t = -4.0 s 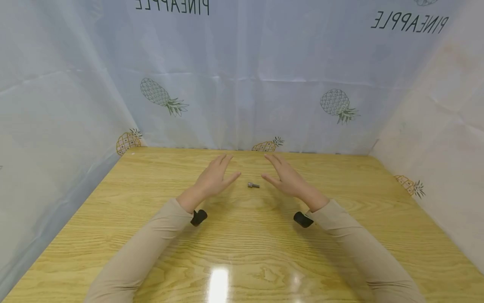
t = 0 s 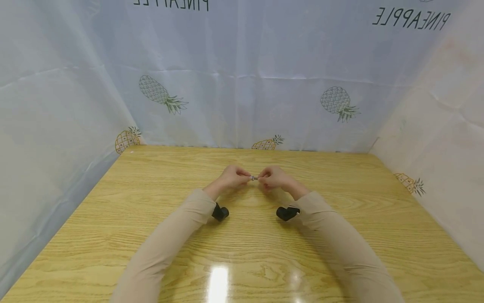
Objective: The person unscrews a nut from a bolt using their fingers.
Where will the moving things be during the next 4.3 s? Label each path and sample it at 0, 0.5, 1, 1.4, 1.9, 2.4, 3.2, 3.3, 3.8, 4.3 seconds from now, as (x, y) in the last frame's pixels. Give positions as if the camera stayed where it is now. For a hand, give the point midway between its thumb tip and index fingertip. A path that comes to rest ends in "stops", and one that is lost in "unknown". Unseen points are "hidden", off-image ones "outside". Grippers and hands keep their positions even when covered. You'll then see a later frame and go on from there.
right hand: (259, 181) (260, 175) (260, 171) (260, 171) (258, 171) (251, 173) stops

